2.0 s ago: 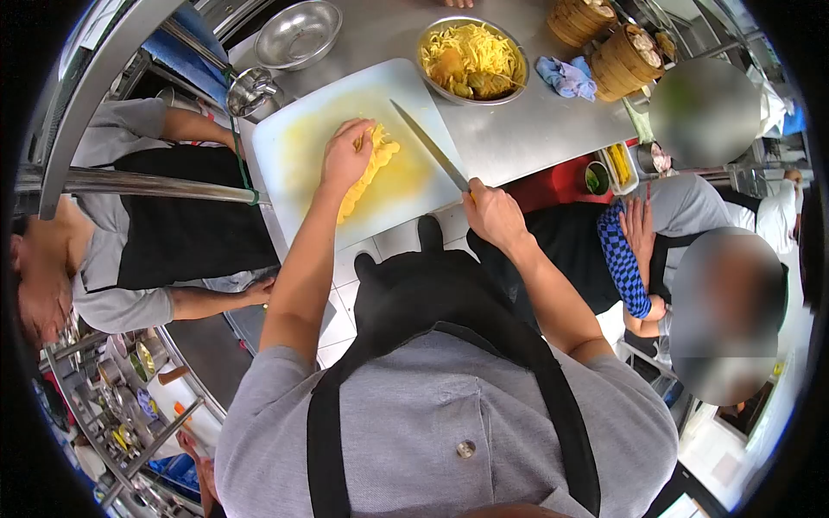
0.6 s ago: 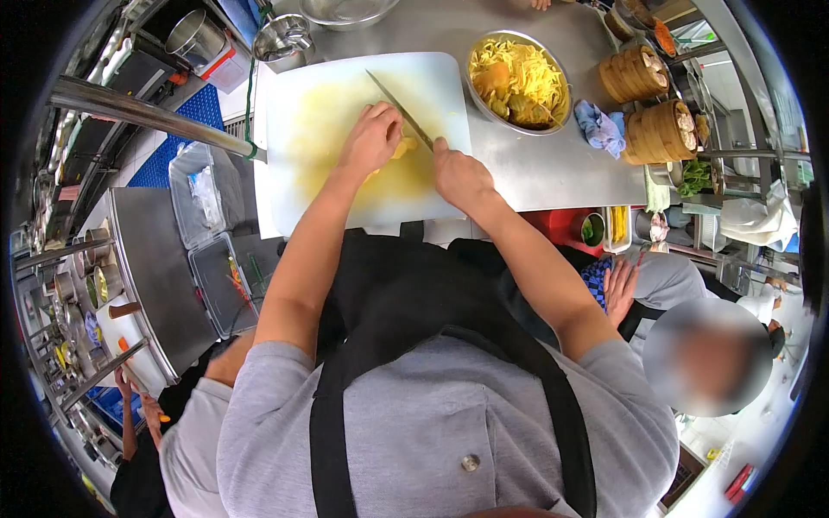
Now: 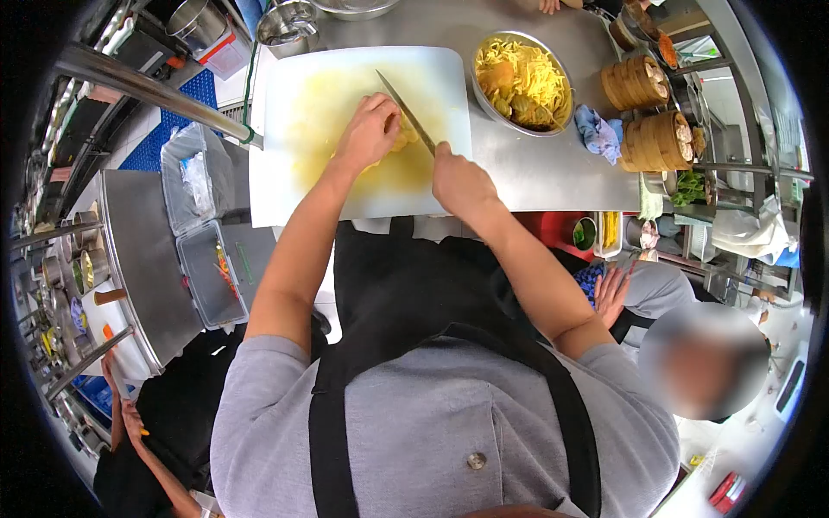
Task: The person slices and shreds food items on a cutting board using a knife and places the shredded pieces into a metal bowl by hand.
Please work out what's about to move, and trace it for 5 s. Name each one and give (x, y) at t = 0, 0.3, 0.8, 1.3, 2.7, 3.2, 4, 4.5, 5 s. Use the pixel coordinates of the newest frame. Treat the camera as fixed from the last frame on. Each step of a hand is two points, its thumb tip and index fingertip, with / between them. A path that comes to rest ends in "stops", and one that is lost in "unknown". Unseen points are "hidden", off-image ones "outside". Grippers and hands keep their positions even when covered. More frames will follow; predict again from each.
chef's knife with yellow handle: (417, 127) (415, 126) (408, 124) (406, 119) (396, 112) (396, 113) (396, 122) (391, 115) (400, 135)
left hand: (394, 118)/(395, 114) (392, 118)/(393, 113) (392, 118)/(393, 113) (390, 119)/(390, 113) (387, 122)/(388, 119) (383, 123)/(383, 119) stops
right hand: (442, 168)/(447, 165) (441, 167)/(446, 162) (434, 172)/(439, 167) (430, 161)/(434, 155) (421, 154)/(425, 147) (419, 153)/(423, 149) (421, 170)/(426, 164) (416, 157)/(422, 153) (422, 176)/(427, 168)

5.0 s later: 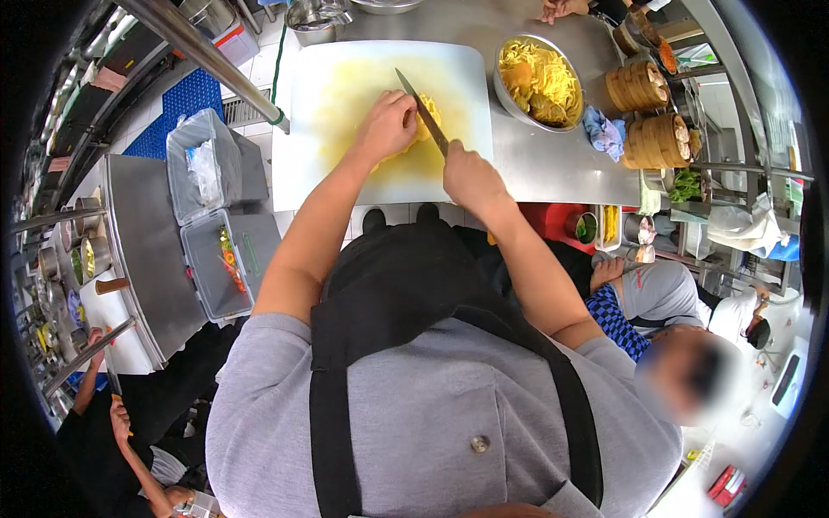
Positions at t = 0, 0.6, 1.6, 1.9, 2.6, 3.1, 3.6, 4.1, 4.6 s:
chef's knife with yellow handle: (430, 124) (418, 107) (422, 118) (419, 117) (413, 116) (413, 115) (415, 123) stops
left hand: (411, 114)/(411, 111) (410, 114)/(410, 111) (408, 121)/(409, 117) (407, 121)/(407, 117) (404, 121)/(404, 117) (403, 124)/(404, 119) (399, 125)/(401, 120) stops
right hand: (451, 163)/(454, 157) (442, 148)/(446, 142) (442, 157)/(446, 152) (441, 152)/(445, 147) (431, 157)/(437, 153) (432, 157)/(436, 151) (434, 160)/(440, 152) (427, 164)/(430, 159) (429, 163)/(433, 154)

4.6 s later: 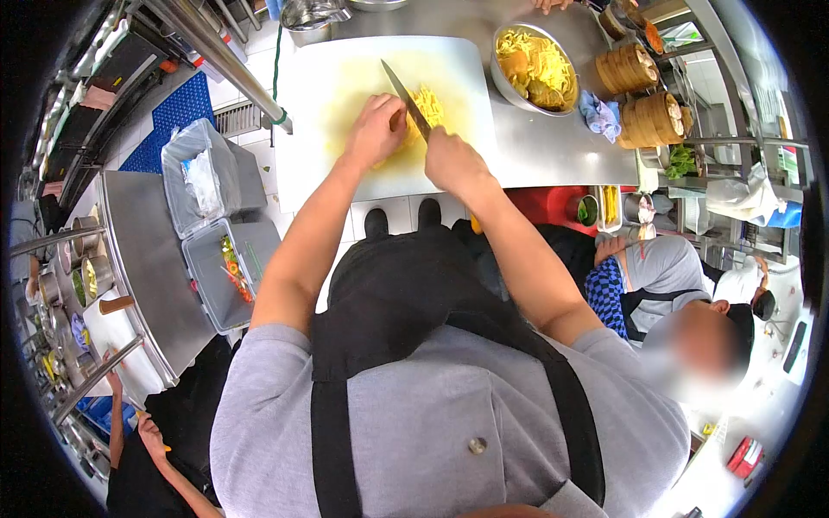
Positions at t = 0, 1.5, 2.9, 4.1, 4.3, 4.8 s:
chef's knife with yellow handle: (414, 114) (412, 127) (410, 133) (399, 121) (406, 133) (396, 122)
left hand: (401, 118)/(401, 114) (398, 122)/(398, 116) (394, 124)/(394, 119) (390, 128)/(391, 124) stops
right hand: (437, 152)/(440, 144) (432, 170)/(436, 164) (430, 174)/(434, 168) (421, 167)/(424, 162) (427, 179)/(431, 172) (418, 170)/(422, 161)

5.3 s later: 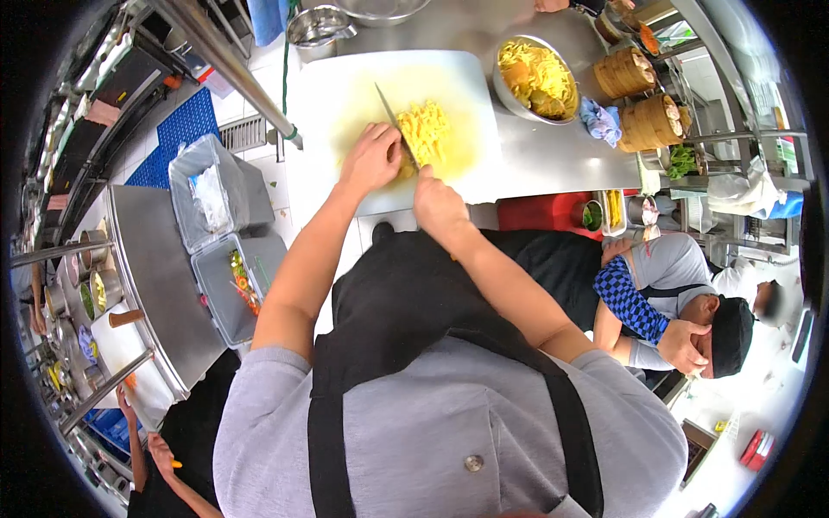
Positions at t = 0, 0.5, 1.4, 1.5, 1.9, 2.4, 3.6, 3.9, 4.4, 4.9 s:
chef's knife with yellow handle: (404, 141) (432, 138) (407, 139) (410, 147) (410, 144) (417, 133) (399, 142) (402, 149) (401, 145) (395, 143)
pile of yellow ginger slices and shreds: (420, 133) (438, 136) (429, 133) stops
right hand: (426, 188)/(429, 180) (450, 186)/(452, 179) (432, 183)/(434, 176) (435, 189)/(437, 185) (438, 182)/(440, 174) (439, 182)/(443, 174) (424, 187)/(427, 182) (425, 193)/(430, 187) (428, 188)/(431, 183) (420, 191)/(423, 184)

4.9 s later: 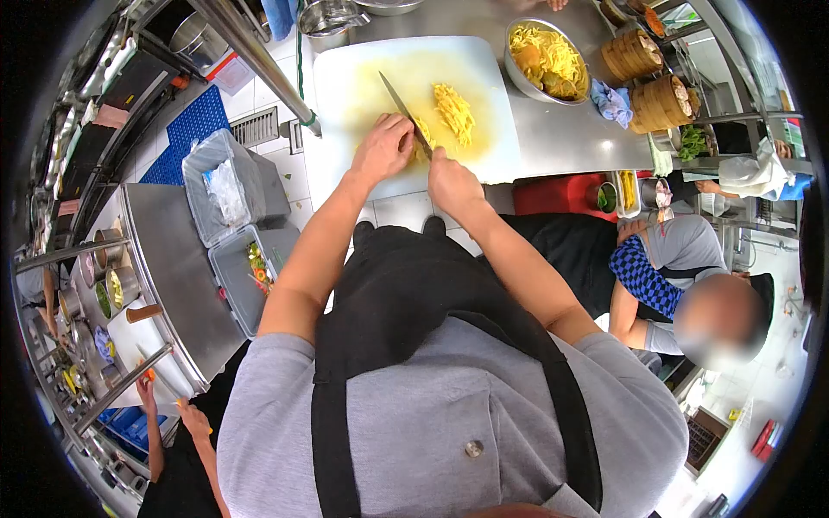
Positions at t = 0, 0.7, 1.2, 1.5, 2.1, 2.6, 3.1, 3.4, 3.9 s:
chef's knife with yellow handle: (413, 126) (409, 120) (417, 138) (413, 132) (407, 127) (408, 136) (404, 129) (402, 129) (407, 144)
pile of yellow ginger slices and shreds: (448, 117) (447, 117) (446, 118) (444, 119) (444, 120) (437, 125) (434, 125) (433, 123) (431, 129)
right hand: (440, 171)/(442, 165) (438, 167)/(440, 163) (443, 178)/(445, 173) (441, 171)/(443, 165) (435, 169)/(438, 163) (434, 183)/(437, 176) (431, 177)/(434, 169) (428, 178)/(432, 170) (431, 193)/(434, 186)

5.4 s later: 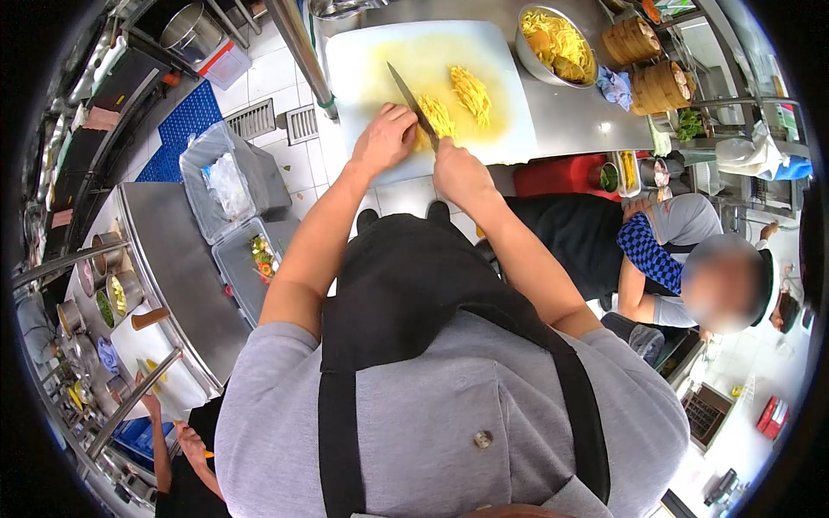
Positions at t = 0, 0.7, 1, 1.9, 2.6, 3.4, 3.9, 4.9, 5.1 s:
chef's knife with yellow handle: (421, 117) (422, 125) (419, 119) (415, 120) (416, 128) (462, 104) (493, 122) (507, 106) (530, 97)
pile of yellow ginger slices and shreds: (448, 111) (447, 113) (445, 111) (440, 115) (440, 117) (475, 94) (488, 92) (469, 111) (471, 114)
left hand: (412, 129)/(415, 122) (410, 130)/(412, 123) (408, 130)/(410, 125) (407, 140)/(409, 135) (406, 137)/(408, 133) (382, 159)/(384, 145) (491, 159)/(505, 121) (423, 77)/(413, 62) (450, 90)/(445, 75)
right hand: (446, 162)/(449, 154) (446, 170)/(449, 163) (444, 166)/(447, 161) (438, 165)/(441, 160) (437, 174)/(441, 168) (484, 141)/(489, 138) (511, 148)/(527, 129) (520, 139)/(520, 127) (536, 138)/(540, 129)

